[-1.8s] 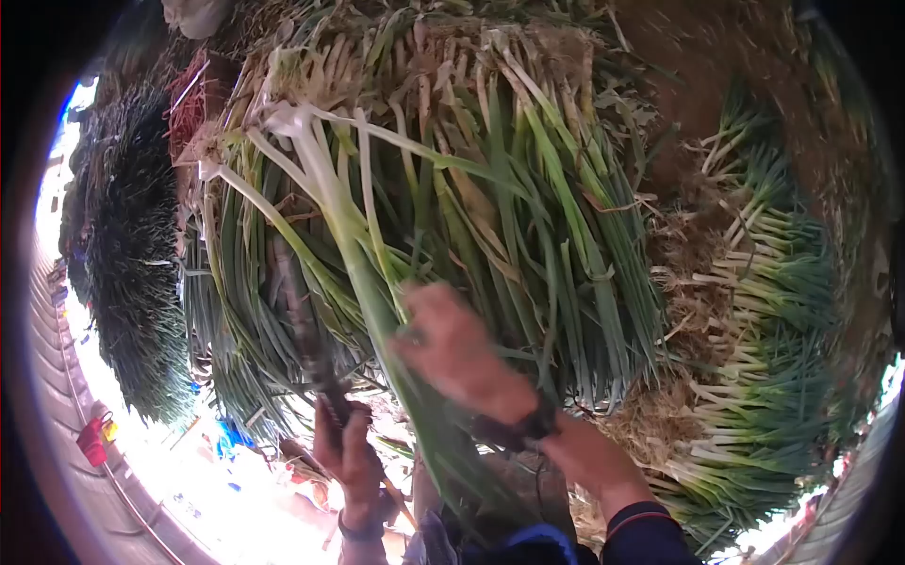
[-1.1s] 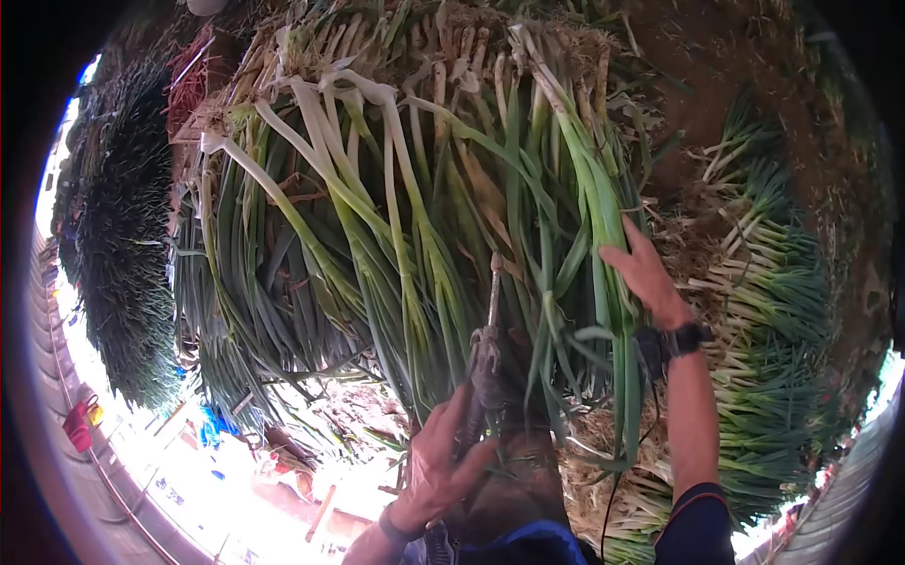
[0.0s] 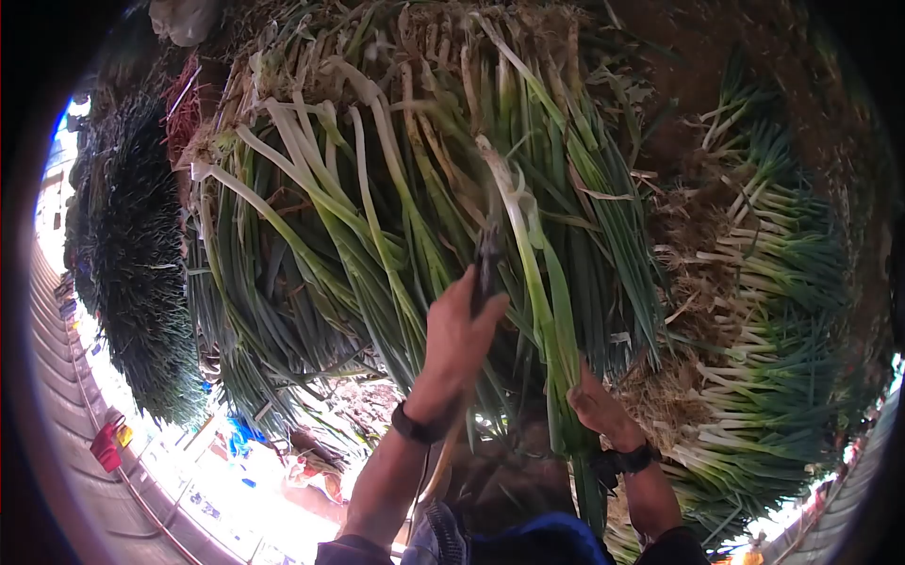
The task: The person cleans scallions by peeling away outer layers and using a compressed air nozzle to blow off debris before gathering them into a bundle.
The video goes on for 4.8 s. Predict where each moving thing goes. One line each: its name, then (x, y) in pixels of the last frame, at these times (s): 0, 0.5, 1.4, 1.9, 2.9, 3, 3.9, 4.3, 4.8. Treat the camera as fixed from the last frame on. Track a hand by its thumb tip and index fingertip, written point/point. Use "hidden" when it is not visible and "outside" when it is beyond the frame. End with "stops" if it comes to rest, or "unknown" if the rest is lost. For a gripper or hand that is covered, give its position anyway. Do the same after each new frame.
compressed air nozzle gun: (486, 266) (493, 237) (291, 337) (470, 334) (537, 362) (535, 338) (304, 316) (342, 295) (391, 279)
scallion: (549, 304) (546, 292) (361, 269) (350, 269) (350, 269) (350, 269) hidden hidden hidden
scallion: (577, 141) (577, 141) (577, 141) (583, 153) (559, 305) (560, 308) (329, 287) (362, 281) (362, 281)
scallion: hidden hidden hidden hidden hidden hidden hidden (526, 134) (503, 123)
left hand: (503, 299)/(485, 278) (502, 276)/(483, 263) (329, 416)/(312, 374) (480, 415)/(448, 361) (535, 434)/(511, 381) (541, 395)/(511, 348) (340, 368)/(315, 334) (377, 364)/(340, 321) (411, 356)/(376, 304)
right hand: (574, 391)/(558, 342) (571, 389)/(567, 332) (375, 327)/(384, 316) (575, 178)/(598, 155) (564, 375)/(585, 329) (565, 379)/(585, 333) (373, 400)/(390, 335) (484, 197)/(478, 179) (487, 162)/(498, 135)

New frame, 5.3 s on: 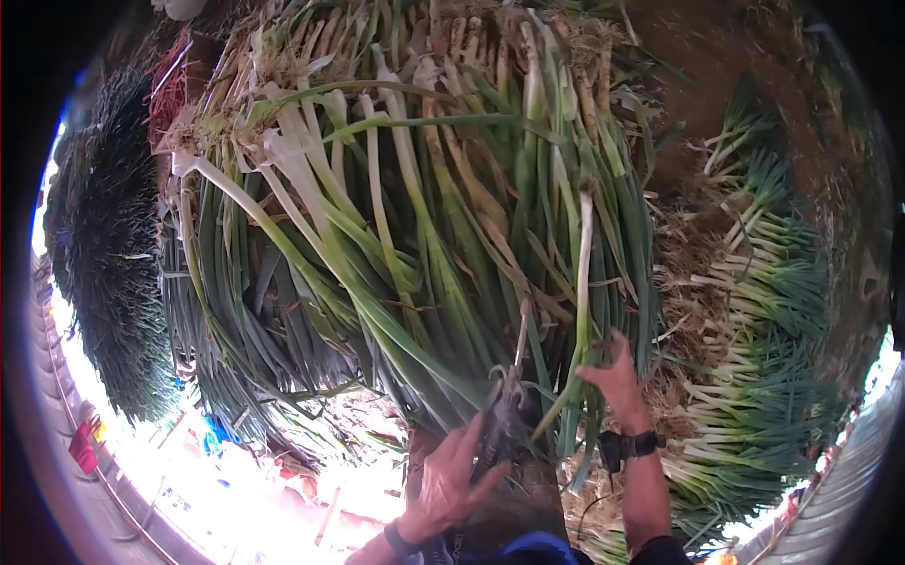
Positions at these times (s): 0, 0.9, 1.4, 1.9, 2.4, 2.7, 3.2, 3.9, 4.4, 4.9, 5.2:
compressed air nozzle gun: (506, 395) (541, 466) (545, 345) (489, 382) (363, 367) (461, 377) (505, 394) (566, 416) (603, 305) (519, 413) (313, 418)
scallion: (583, 339) (558, 376) (564, 369) (519, 370) (351, 290) (351, 290) (351, 290) hidden hidden hidden hidden
scallion: hidden hidden hidden hidden hidden (614, 171) (594, 274) (569, 363) (573, 354) (568, 380) (354, 364)
left hand: (502, 466)/(475, 415) (541, 524)/(520, 483) (547, 392)/(523, 351) (488, 417)/(477, 368) (396, 448)/(363, 398) (477, 449)/(439, 396) (508, 466)/(479, 413) (564, 468)/(544, 422) (611, 339)/(587, 320) (521, 457)/(502, 412) (353, 460)/(331, 429)
right hand: (579, 367)/(609, 328) (552, 425)/(565, 395) (566, 422)/(576, 385) (534, 462)/(543, 407) (495, 256)/(506, 227) (583, 186)/(614, 167) (579, 315)/(604, 303) (563, 430)/(590, 405) (584, 414)/(592, 400) (595, 469)/(599, 442) (430, 490)/(440, 444)

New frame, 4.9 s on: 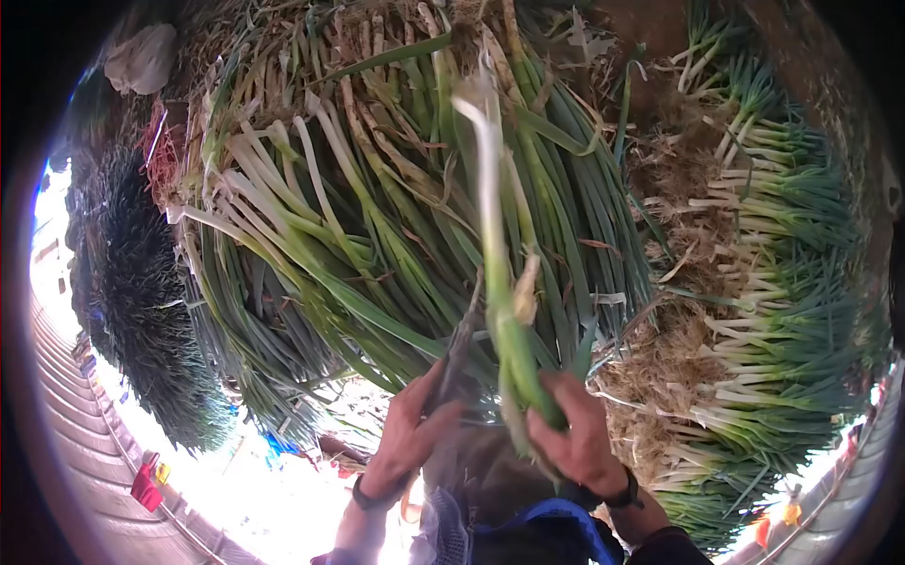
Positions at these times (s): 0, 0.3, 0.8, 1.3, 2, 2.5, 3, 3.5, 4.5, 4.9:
compressed air nozzle gun: (455, 360) (276, 378) (388, 352) (481, 379) (509, 322) (508, 209) (442, 343) (339, 345) (492, 357) (511, 401)
scallion: (505, 322) (310, 333) (332, 308) (332, 308) (332, 308) (332, 308) hidden hidden hidden hidden
scallion: hidden (535, 200) (541, 207) (550, 241) (540, 292) (554, 293) (459, 280) (345, 250) stops
scallion: hidden hidden hidden hidden hidden hidden (484, 141) (484, 141) (561, 265) (534, 310)
left hand: (457, 405)/(442, 362) (307, 411)/(295, 388) (414, 420)/(377, 371) (488, 446)/(453, 393) (523, 387)/(492, 340) (520, 243)/(495, 222) (444, 383)/(423, 336) (372, 396)/(343, 354) (491, 430)/(461, 370) (510, 472)/(486, 418)
right hand: (528, 415)/(531, 385) (361, 434)/(362, 388) (533, 274)/(546, 252) (563, 279)/(572, 235) (540, 331)/(554, 284) (552, 329)/(565, 289) (463, 357)/(466, 288) (474, 201)/(478, 181) (564, 323)/(570, 288) (530, 359)/(566, 293)

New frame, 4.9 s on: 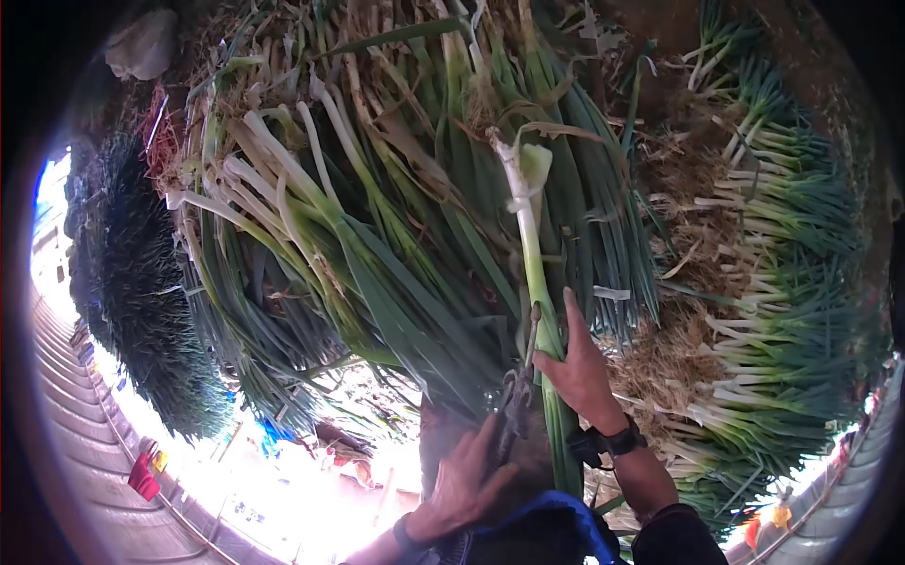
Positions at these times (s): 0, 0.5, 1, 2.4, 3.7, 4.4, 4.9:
compressed air nozzle gun: (516, 395) (501, 227) (512, 196) (394, 268) (469, 271) (288, 314) (320, 293)
scallion: (542, 304) (542, 293) (559, 301) (305, 229) (305, 229) hidden hidden
scallion: hidden hidden hidden (517, 119) (520, 294) (302, 266) (308, 225)
left hand: (514, 467)/(491, 413) (517, 263)/(485, 236) (524, 236)/(499, 220) (411, 342)/(376, 288) (488, 320)/(452, 280) (320, 359)/(302, 331) (355, 352)/(316, 308)
right hand: (535, 353)/(574, 288) (542, 346)/(553, 301) (554, 337)/(558, 308) (506, 135)/(525, 126) (539, 372)/(545, 350) (361, 390)/(359, 353) (481, 122)/(502, 106)

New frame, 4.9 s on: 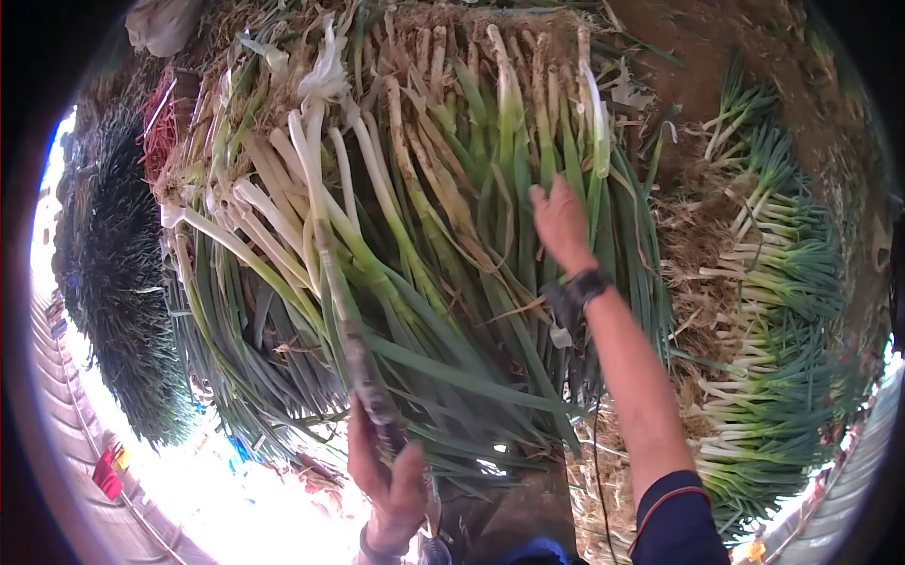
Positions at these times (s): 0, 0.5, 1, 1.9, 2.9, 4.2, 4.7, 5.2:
compressed air nozzle gun: (365, 379) (408, 372) (513, 459) (511, 356) (312, 438) (495, 428) (515, 482) (522, 410)
scallion: (549, 162) (602, 205) (549, 373) (545, 363) (322, 340) (333, 344) stops
scallion: hidden hidden hidden hidden (602, 183) (644, 265) (569, 420) (564, 404)
short rootless scallion stalk: (598, 198) (598, 198) (598, 198) (598, 198) (598, 198) (653, 258) (587, 386) (579, 380)
left hand: (412, 449)/(357, 392) (443, 454)/(389, 397) (515, 524)/(487, 476) (526, 394)/(494, 356) (369, 503)/(336, 456) (511, 496)/(470, 445) (522, 538)/(488, 497) (532, 451)/(503, 413)
right hand: (532, 190)/(553, 174) (604, 227)/(598, 189) (552, 417)/(557, 384) (565, 420)/(565, 387) (363, 403)/(370, 356) (633, 311)/(639, 287) (570, 454)/(568, 429) (570, 445)/(569, 421)

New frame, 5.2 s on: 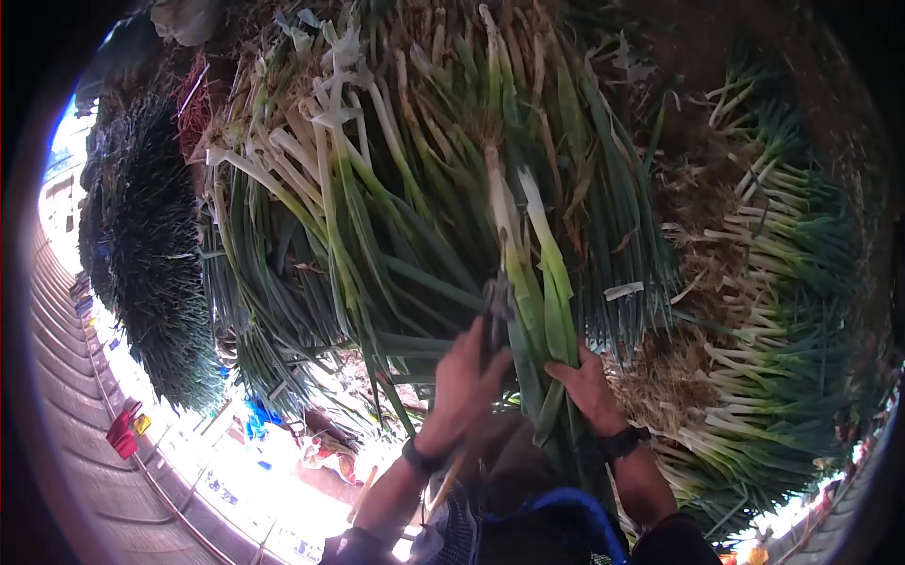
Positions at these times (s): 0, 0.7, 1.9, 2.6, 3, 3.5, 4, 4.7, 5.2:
compressed air nozzle gun: (496, 314) (487, 361) (464, 242) (238, 264) (250, 252) stops
scallion: (523, 290) (517, 296) (489, 250) (343, 176) (333, 177) hidden hidden hidden hidden
short rootless scallion stalk: (557, 297) (573, 299) (572, 261) hidden hidden hidden hidden hidden hidden
bundle of peeled scallions: hidden hidden (353, 229) (353, 229) (358, 228) (356, 222) (373, 213) (400, 201) (462, 207)
left hand: (503, 355)/(478, 314) (502, 407)/(475, 367) (467, 272)/(446, 244) (258, 275)/(228, 259) (311, 228)/(290, 215) (320, 229)/(318, 226) (343, 218)/(333, 220) (394, 193)/(370, 188) (402, 192)/(374, 179)
right hand: (549, 365)/(550, 343) (548, 340)/(554, 324) (531, 300)/(536, 266) (411, 191)/(419, 180) (390, 186)/(401, 178) (374, 205)/(380, 179) (382, 188)/(382, 186) unknown

